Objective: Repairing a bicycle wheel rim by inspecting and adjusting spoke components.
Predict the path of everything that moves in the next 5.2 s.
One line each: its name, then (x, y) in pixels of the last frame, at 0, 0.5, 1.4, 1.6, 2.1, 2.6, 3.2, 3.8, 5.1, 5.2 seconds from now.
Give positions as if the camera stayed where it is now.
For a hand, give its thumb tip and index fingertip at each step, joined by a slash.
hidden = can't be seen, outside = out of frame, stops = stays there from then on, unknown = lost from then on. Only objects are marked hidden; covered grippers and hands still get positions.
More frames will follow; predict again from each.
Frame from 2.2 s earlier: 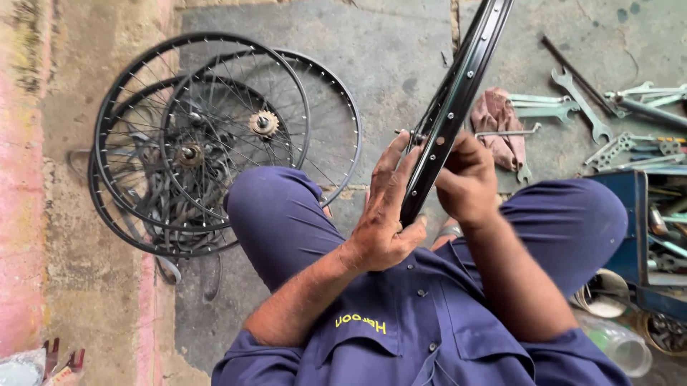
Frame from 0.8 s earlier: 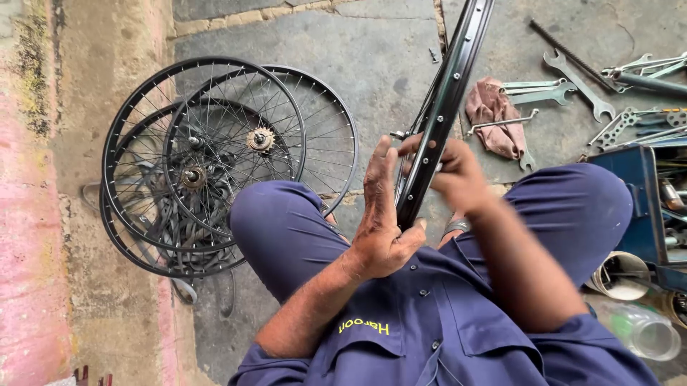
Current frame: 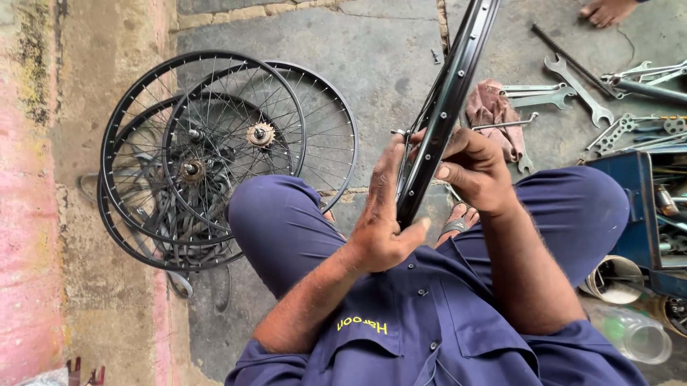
black spoked bicycle wheel: (441, 113) (424, 125) (438, 124) (437, 129) (437, 128) (433, 132) (441, 133) (440, 134) (432, 105) (431, 105)
left hand: (420, 223)/(393, 147) (408, 214)/(399, 137) (417, 140)/(438, 123) (422, 131)/(446, 124) (424, 133)/(449, 133) (421, 139)/(443, 137) (435, 134)/(460, 135) (419, 141)/(447, 135) (430, 183)/(417, 151) (433, 181)/(418, 146)
right hand: (438, 172)/(435, 162) (422, 156)/(422, 140) (422, 140)/(440, 129) (424, 163)/(422, 127) (428, 165)/(432, 134) (421, 168)/(418, 129) (438, 165)/(436, 122) (431, 171)/(426, 130) (433, 128)/(438, 119) (435, 119)/(436, 110)

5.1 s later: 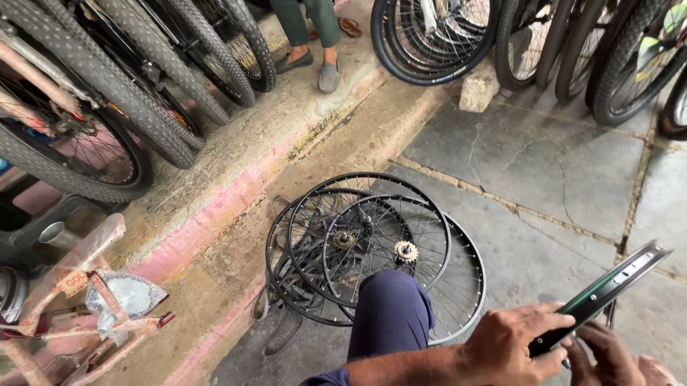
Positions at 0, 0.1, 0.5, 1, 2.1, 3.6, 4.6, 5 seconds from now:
black spoked bicycle wheel: (585, 309) (584, 309) (579, 317) (572, 321) (578, 306) (573, 305) (572, 303) (577, 313)
left hand: (555, 354)/(557, 323) (559, 355)/(560, 320) (576, 348)/(565, 292) (568, 373)/(560, 303) (561, 367)/(556, 297) (557, 356)/(554, 291) (557, 347)/(545, 297) (553, 365)/(545, 312)
right hand: (571, 336)/(580, 332) (577, 331)/(581, 325) (579, 318)/(590, 321) (568, 348)/(572, 324) (547, 328)/(584, 315) (574, 326)/(554, 314) (571, 321)/(578, 328) (568, 335)/(565, 321)

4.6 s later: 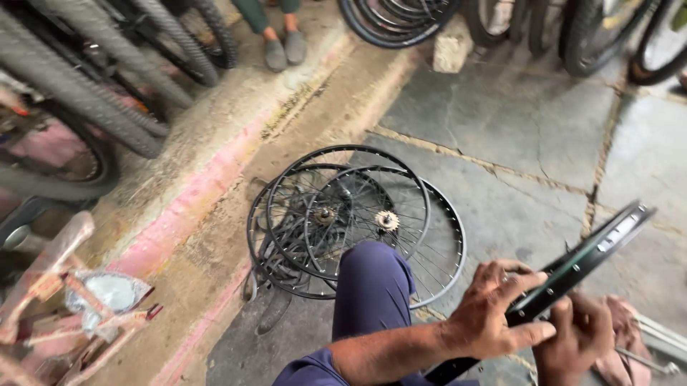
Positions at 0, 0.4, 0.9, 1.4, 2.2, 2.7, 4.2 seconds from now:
black spoked bicycle wheel: (558, 287) (563, 296) (586, 303) (560, 286) (549, 300) (575, 280) (573, 284)
left hand: (545, 335)/(532, 285) (542, 354)/(532, 300) (551, 366)/(555, 306) (540, 332)/(538, 258) (538, 336)/(524, 265) (552, 343)/(531, 259) (545, 348)/(529, 265)
right hand: (557, 303)/(564, 309) (553, 315)/(550, 301) (607, 326)/(607, 312) (539, 319)/(534, 315) (491, 318)/(506, 297) (540, 307)/(548, 288) (540, 315)/(554, 309)

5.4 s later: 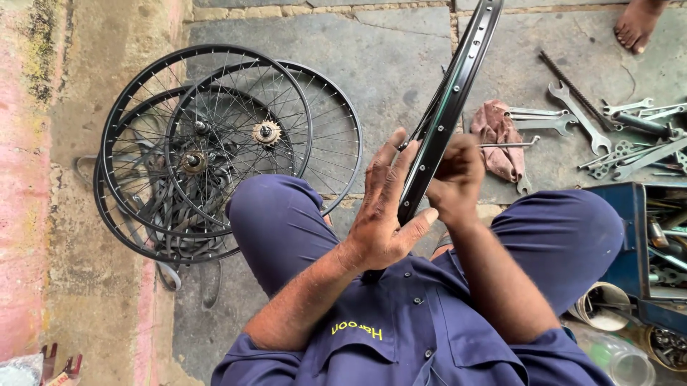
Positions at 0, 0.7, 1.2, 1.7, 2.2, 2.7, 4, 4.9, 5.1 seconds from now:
black spoked bicycle wheel: (440, 129) (449, 126) (455, 123) (461, 126) (457, 122) (444, 122) (438, 132) (448, 122) (433, 129)
small silver spoke wrench: hidden hidden hidden hidden hidden (456, 156) hidden hidden (442, 157)
left hand: (433, 214)/(407, 143) (429, 222)/(420, 150) (426, 230)/(420, 165) (426, 237)/(421, 176) (424, 238)/(419, 176) (419, 232)/(408, 166) (416, 193)/(412, 130) (426, 224)/(413, 151) (419, 214)/(408, 138)
right hand: (419, 176)/(443, 163) (421, 181)/(429, 159) (450, 182)/(447, 167) (458, 156)/(442, 143) (463, 152)/(443, 138) (442, 167)/(450, 160) (426, 162)/(425, 141) (424, 168)/(436, 135) (431, 171)/(451, 136)

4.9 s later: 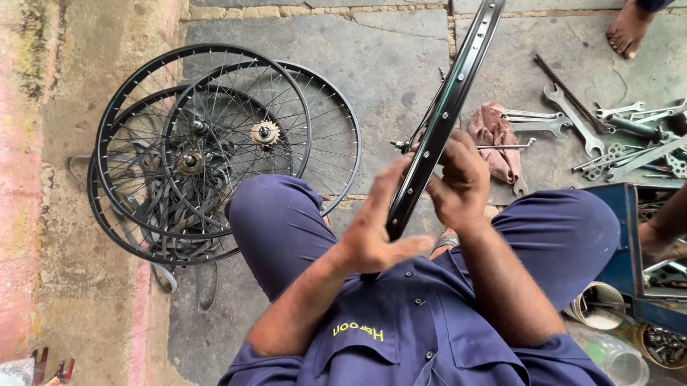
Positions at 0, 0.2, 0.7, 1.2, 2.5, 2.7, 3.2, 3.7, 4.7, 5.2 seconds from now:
black spoked bicycle wheel: (438, 129) (424, 135) (430, 131) (426, 121) (429, 120) (439, 115) (435, 117) stops
left hand: (417, 227)/(404, 156) (410, 218)/(400, 143) (429, 212)/(399, 140) (425, 208)/(398, 136) (432, 207)/(407, 136) (436, 208)/(413, 137) stops
right hand: (415, 173)/(426, 141) (422, 176)/(440, 142) (433, 166)/(421, 148) (418, 181)/(427, 164) (411, 177)/(416, 154) (418, 174)/(409, 147) (431, 185)/(412, 163) (432, 179)/(435, 168) (418, 165)/(413, 146) (419, 170)/(427, 152)

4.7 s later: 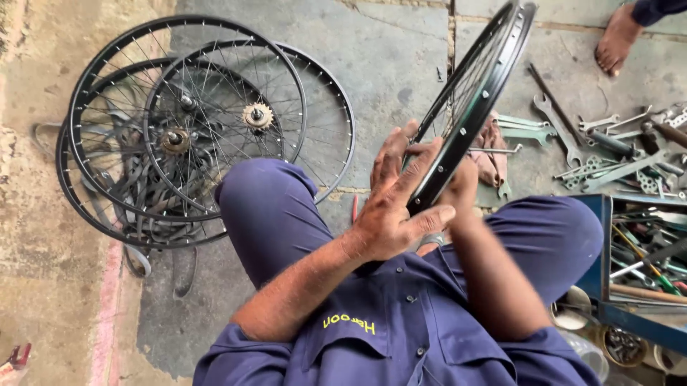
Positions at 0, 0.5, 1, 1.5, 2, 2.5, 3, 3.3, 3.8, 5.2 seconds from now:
black spoked bicycle wheel: (459, 123) (456, 125) (462, 131) (454, 140) (453, 150) (451, 153) (452, 151) (454, 151) (454, 151) (464, 146)
small silver spoke wrench: hidden hidden (487, 146) (440, 149) (444, 157) (453, 146) (447, 156) (440, 164) (489, 144) hidden
left hand: (450, 214)/(437, 143) (449, 215)/(432, 142) (438, 210)/(442, 135) (427, 152)/(448, 139) (432, 160)/(453, 157) (439, 156)/(464, 156) (432, 160)/(455, 157) (432, 164)/(446, 151) (430, 227)/(434, 157) (456, 237)/(445, 158)
right hand: (428, 167)/(426, 149) (431, 173)/(442, 156) (486, 158)/(487, 151) (449, 169)/(467, 138) (437, 166)/(454, 147) (442, 183)/(454, 150) (439, 183)/(449, 151) (432, 167)/(456, 157) (490, 153)/(487, 146) (444, 197)/(439, 173)

